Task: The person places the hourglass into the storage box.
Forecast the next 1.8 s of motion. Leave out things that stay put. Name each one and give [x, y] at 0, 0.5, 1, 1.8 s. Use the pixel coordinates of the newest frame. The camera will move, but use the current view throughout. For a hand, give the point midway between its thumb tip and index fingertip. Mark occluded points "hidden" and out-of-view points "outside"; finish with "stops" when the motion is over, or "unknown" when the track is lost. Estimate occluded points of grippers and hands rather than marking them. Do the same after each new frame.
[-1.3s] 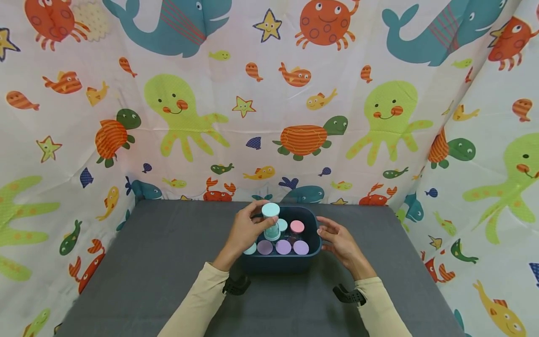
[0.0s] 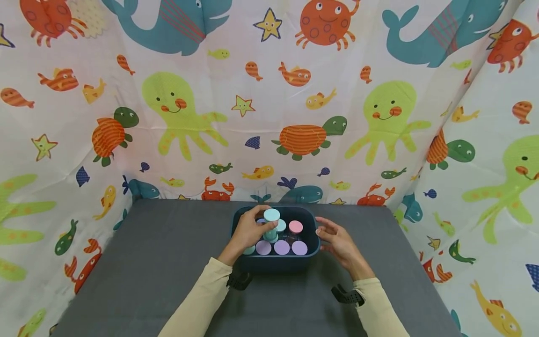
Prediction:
hourglass with light teal caps: [271, 226] [272, 234] [272, 237] [271, 238]
left hand: [277, 214] [277, 227] [277, 233] [275, 234]

